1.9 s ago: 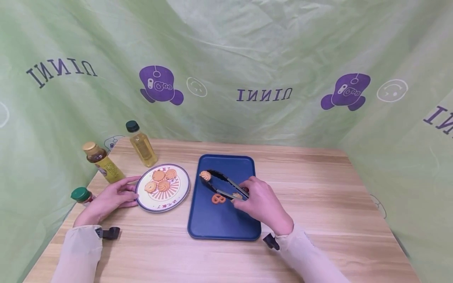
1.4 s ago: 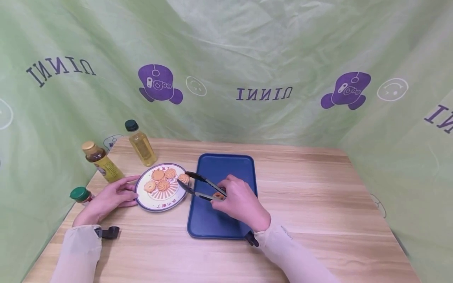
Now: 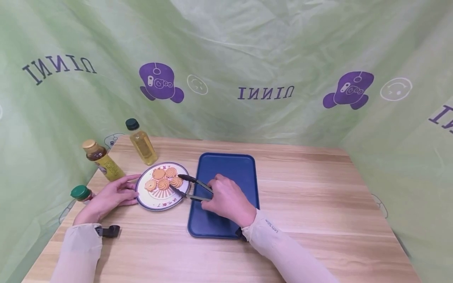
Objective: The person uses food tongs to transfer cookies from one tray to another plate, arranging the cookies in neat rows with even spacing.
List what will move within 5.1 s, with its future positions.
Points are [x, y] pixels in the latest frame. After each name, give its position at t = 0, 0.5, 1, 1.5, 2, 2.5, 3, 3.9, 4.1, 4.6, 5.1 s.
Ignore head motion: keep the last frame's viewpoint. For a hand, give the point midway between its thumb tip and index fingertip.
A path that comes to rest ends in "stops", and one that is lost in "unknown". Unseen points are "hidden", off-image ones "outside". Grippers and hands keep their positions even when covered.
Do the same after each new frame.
black-tipped metal tongs: [194, 189] [197, 184] [213, 186] [231, 206] [240, 211] [240, 210] [240, 210] [219, 201] [208, 203] [179, 205] [175, 205]
pretzel-shaped cookie: [218, 198] [218, 198] [218, 198] [218, 198] [218, 198] [218, 198] [219, 198] [199, 190] [187, 191] [160, 194] [156, 195]
right hand: [206, 198] [210, 193] [226, 196] [244, 214] [254, 221] [254, 221] [253, 220] [231, 209] [220, 210] [192, 213] [187, 214]

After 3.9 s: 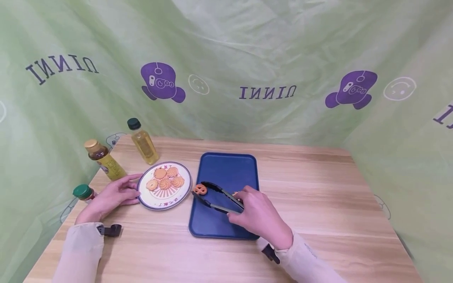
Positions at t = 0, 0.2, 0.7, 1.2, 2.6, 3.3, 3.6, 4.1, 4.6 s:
black-tipped metal tongs: [221, 200] [209, 203] [180, 205] [176, 205] [209, 205] [240, 207] [250, 209] [258, 214] [259, 216]
pretzel-shaped cookie: [200, 189] [189, 191] [161, 194] [157, 195] stops
right hand: [233, 209] [222, 210] [193, 213] [188, 214] [223, 215] [251, 219] [262, 224] [271, 229] [273, 234]

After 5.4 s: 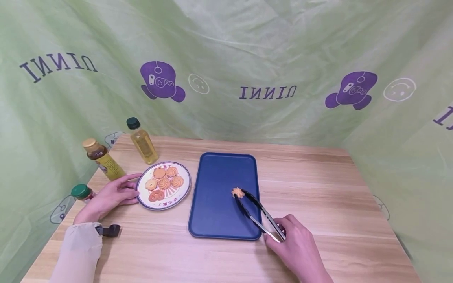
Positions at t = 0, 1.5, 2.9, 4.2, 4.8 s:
black-tipped metal tongs: [258, 215] [218, 205] [192, 206] [216, 191] [268, 183]
flower-shaped cookie: [238, 193] [196, 187] [172, 192] stops
right hand: [270, 231] [230, 218] [205, 217] [227, 204] [277, 196]

